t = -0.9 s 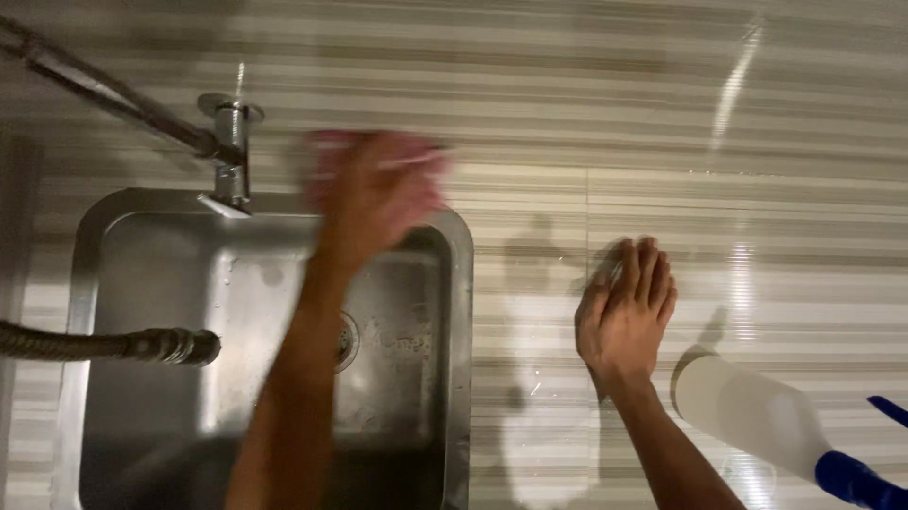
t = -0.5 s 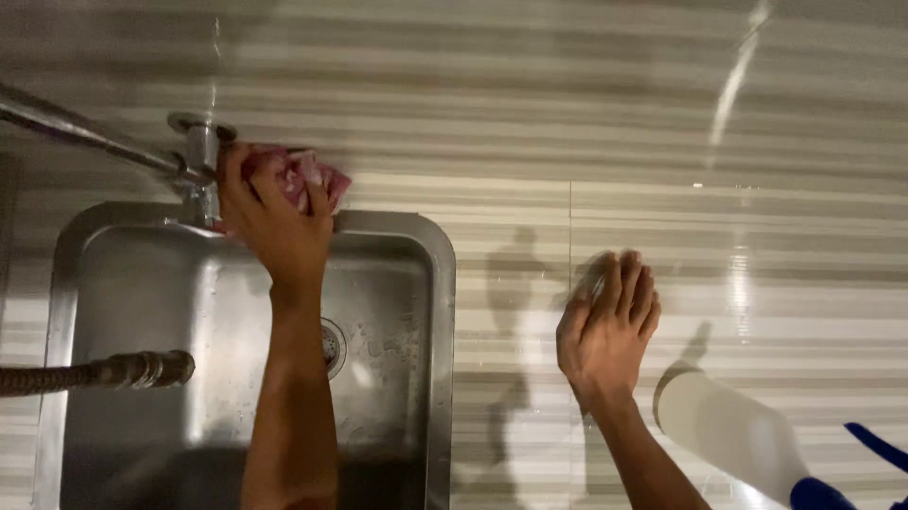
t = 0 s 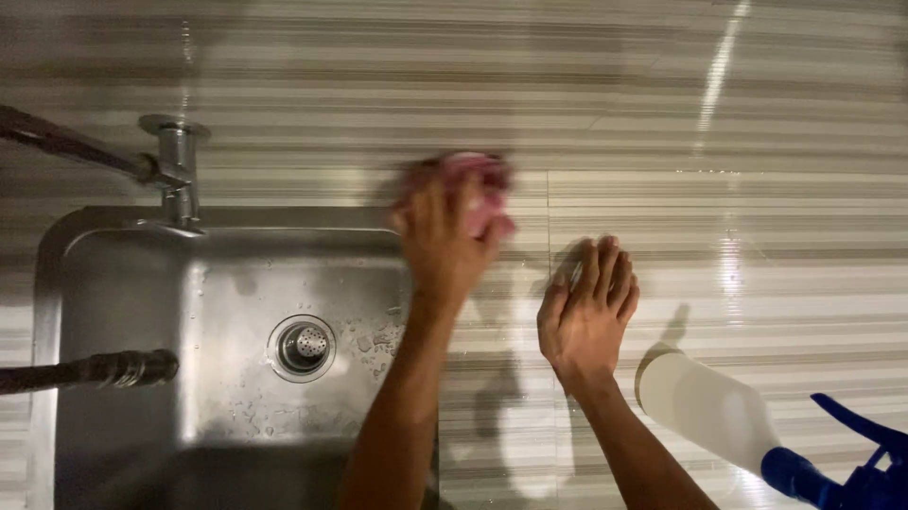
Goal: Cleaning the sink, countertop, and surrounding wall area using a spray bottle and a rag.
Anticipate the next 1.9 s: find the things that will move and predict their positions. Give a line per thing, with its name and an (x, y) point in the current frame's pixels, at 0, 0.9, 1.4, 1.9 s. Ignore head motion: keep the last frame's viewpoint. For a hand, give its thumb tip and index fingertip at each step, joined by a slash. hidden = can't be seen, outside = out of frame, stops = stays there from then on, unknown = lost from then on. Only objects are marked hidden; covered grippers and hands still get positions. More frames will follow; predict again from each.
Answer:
pink rag: (460, 194) (393, 211) (455, 243) (454, 171)
left hand: (503, 218)/(464, 168) (433, 219)/(401, 189) (489, 245)/(464, 212) (537, 171)/(490, 126)

